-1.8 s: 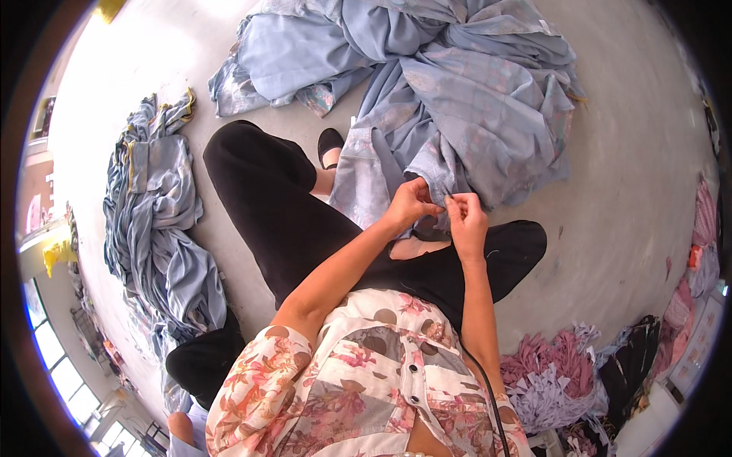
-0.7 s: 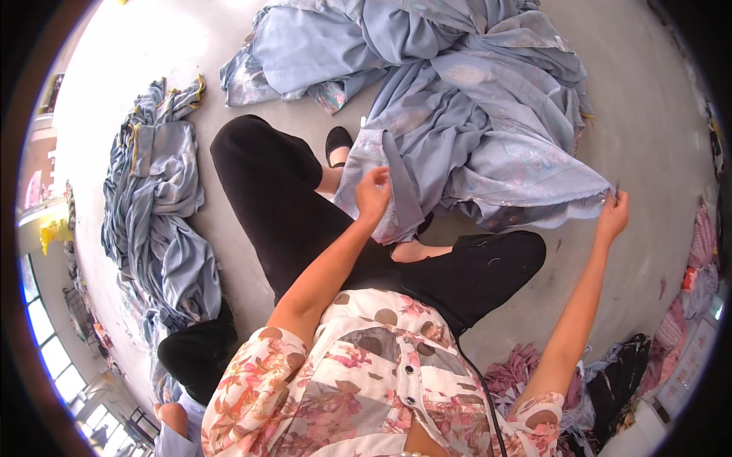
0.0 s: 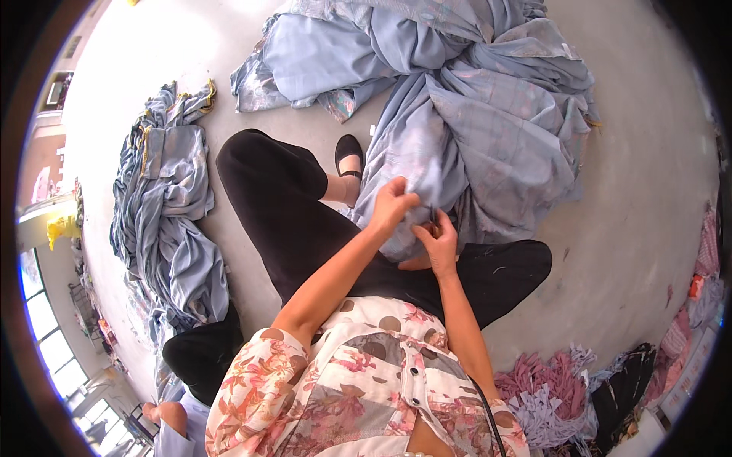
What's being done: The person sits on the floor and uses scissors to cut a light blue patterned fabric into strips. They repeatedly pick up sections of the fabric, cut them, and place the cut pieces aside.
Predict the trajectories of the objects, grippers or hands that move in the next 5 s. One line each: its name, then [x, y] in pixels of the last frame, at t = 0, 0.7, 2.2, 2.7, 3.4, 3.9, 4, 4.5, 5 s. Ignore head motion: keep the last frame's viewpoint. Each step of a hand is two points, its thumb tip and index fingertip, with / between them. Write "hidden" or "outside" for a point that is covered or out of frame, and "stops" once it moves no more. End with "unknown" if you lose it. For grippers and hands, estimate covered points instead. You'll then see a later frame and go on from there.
light blue patterned fabric: [457, 120] [468, 139] [455, 129] [461, 132] [468, 133] [469, 130] [470, 129] [474, 122] [481, 116]
small black scissors: [435, 225] [483, 226] [506, 232] [553, 274] [482, 230] [488, 228] [483, 223] [494, 219] [481, 213]
left hand: [414, 201]/[413, 193] [425, 228]/[434, 213] [409, 187]/[429, 211] [431, 190]/[434, 172] [463, 221]/[464, 195] [455, 212]/[460, 194] [455, 212]/[461, 195] [462, 218]/[465, 194] [468, 220]/[473, 191]
right hand: [415, 225]/[426, 211] [492, 204]/[490, 208] [501, 227]/[506, 226] [546, 266]/[550, 265] [486, 229]/[489, 225] [484, 224]/[490, 218] [479, 222]/[486, 217] [484, 218]/[495, 213] [476, 219]/[491, 213]

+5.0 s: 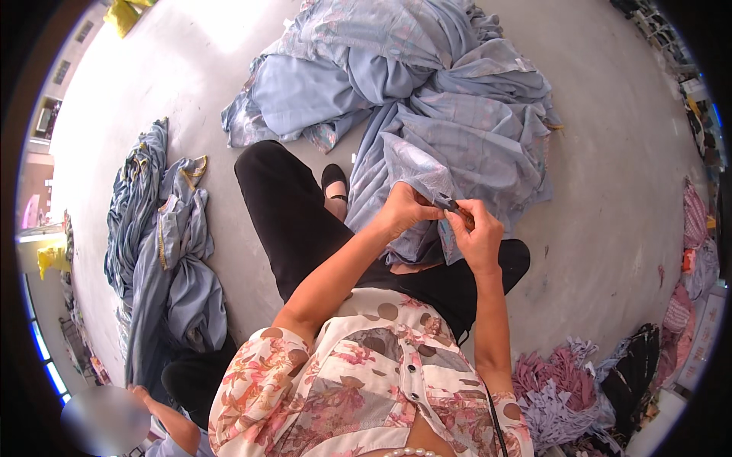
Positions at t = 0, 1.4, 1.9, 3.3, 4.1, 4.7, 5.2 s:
light blue patterned fabric: [444, 128] [452, 113] [453, 118] [449, 123] stops
small black scissors: [453, 207] [462, 194] [473, 210] [465, 206] [468, 209] [473, 213] [464, 214]
left hand: [443, 214]/[444, 190] [457, 220]/[463, 200] [458, 217]/[461, 197] [453, 212]/[454, 201] [458, 222]/[461, 208] [459, 231]/[463, 216] [458, 231]/[461, 216]
right hand: [450, 212]/[461, 206] [459, 198]/[470, 192] [462, 206]/[468, 202] [462, 213]/[474, 207] [464, 214]/[476, 208] [468, 214]/[477, 210] [463, 220]/[476, 214]

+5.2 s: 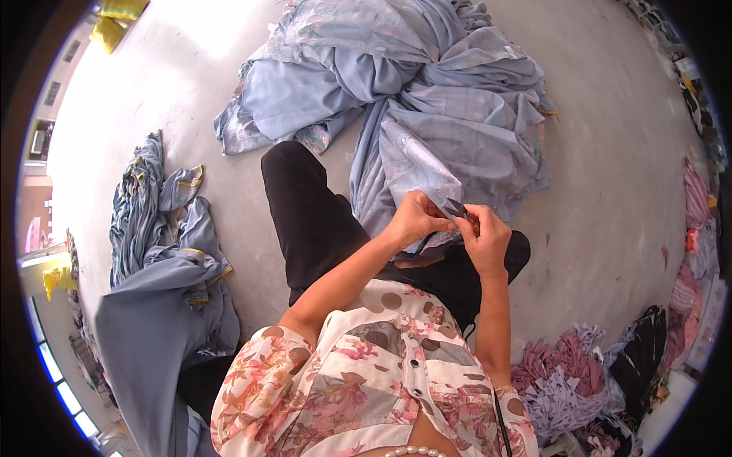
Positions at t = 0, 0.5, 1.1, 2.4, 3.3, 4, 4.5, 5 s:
small black scissors: [459, 210] [465, 212] [468, 207] [489, 229] [453, 205] [459, 215] [474, 227] [457, 195]
left hand: [453, 227]/[456, 213] [452, 226]/[454, 216] [440, 224]/[444, 211] [420, 175]/[431, 171] [433, 206]/[427, 184] [420, 182]/[414, 174] [414, 176]/[410, 178] [420, 172]/[423, 182]
right hand: [458, 216]/[471, 209] [459, 214]/[470, 207] [467, 208]/[475, 206] [483, 229]/[488, 221] [455, 211]/[459, 206] [458, 212]/[459, 211] [465, 228]/[466, 226] [457, 202]/[464, 197]

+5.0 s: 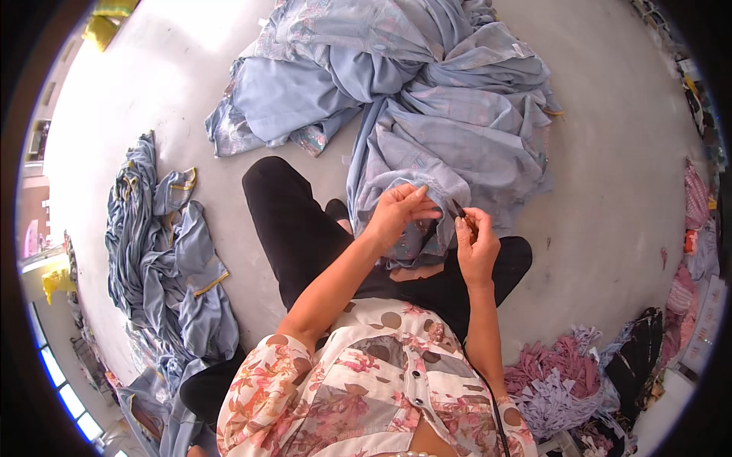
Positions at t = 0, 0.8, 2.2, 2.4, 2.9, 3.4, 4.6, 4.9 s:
light blue patterned fabric: [435, 120] [441, 131] [439, 132] [439, 133] [439, 131] [437, 133] [439, 134] [432, 132]
small black scissors: [461, 213] [473, 220] [464, 236] [451, 232] [464, 236] hidden hidden [452, 236]
left hand: [421, 187]/[424, 197] [428, 208]/[430, 221] [429, 238]/[435, 231] [429, 242]/[439, 232] [426, 244]/[440, 232] [427, 248]/[441, 235] [429, 250]/[441, 240] [434, 252]/[447, 243]
right hand: [460, 220]/[468, 214] [468, 221]/[476, 216] [459, 238]/[467, 231] [449, 237]/[458, 231] [458, 239]/[466, 233] [479, 227]/[480, 228] [461, 231]/[467, 232] [448, 239]/[457, 231]

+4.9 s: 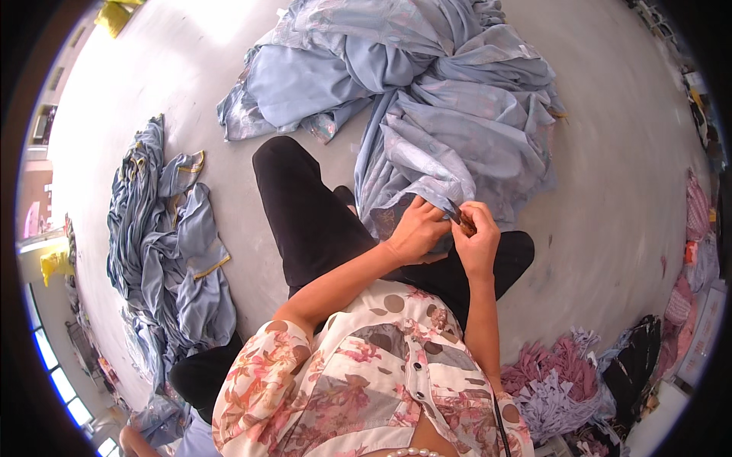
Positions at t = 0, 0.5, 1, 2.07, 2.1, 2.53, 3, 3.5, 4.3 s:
small black scissors: [459, 216] [480, 228] [482, 237] [460, 210] [461, 209] [461, 207] [465, 216] [475, 224] [464, 199]
left hand: [440, 232]/[453, 224] [418, 187]/[429, 190] [425, 191]/[437, 198] [429, 186]/[438, 199] [429, 186]/[438, 199] [428, 186]/[438, 199] [439, 203]/[438, 200] [435, 208]/[432, 191] [444, 217]/[443, 200]
right hand: [455, 218]/[463, 210] [478, 228]/[480, 221] [481, 236]/[484, 229] [455, 209]/[463, 203] [457, 208]/[464, 202] [449, 208]/[460, 197] [457, 219]/[460, 207] [469, 222]/[474, 215] [457, 206]/[466, 200]

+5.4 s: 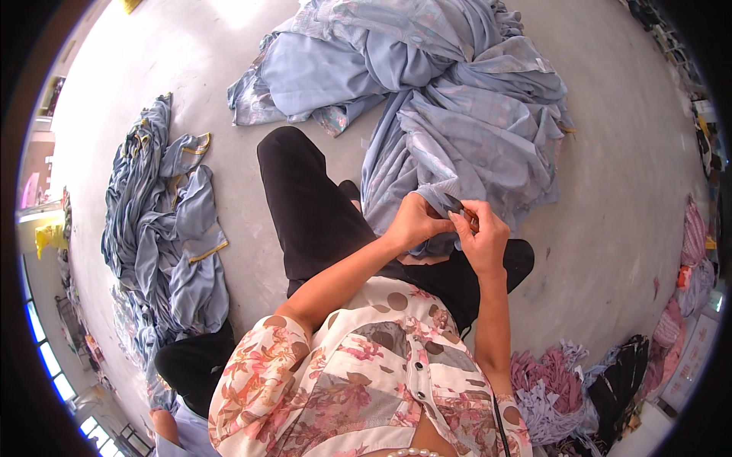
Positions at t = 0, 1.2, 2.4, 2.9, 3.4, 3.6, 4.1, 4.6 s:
light blue patterned fabric: [451, 118] [448, 119] [449, 124] [448, 123] [448, 121] [456, 130] [445, 133] [436, 133]
small black scissors: [457, 207] [470, 211] [481, 223] hidden hidden hidden hidden [412, 216]
left hand: [455, 225]/[456, 209] [438, 224]/[451, 201] [435, 223]/[455, 197] [448, 237]/[461, 211] [447, 265]/[466, 241] [409, 242]/[420, 226] [391, 232]/[374, 200] [364, 214]/[367, 205]
right hand: [453, 213]/[466, 205] [468, 216]/[478, 212] [475, 219]/[479, 218] [470, 213]/[477, 212] [486, 215]/[490, 217] [612, 189]/[615, 194] [490, 190]/[495, 189] [405, 218]/[409, 223]

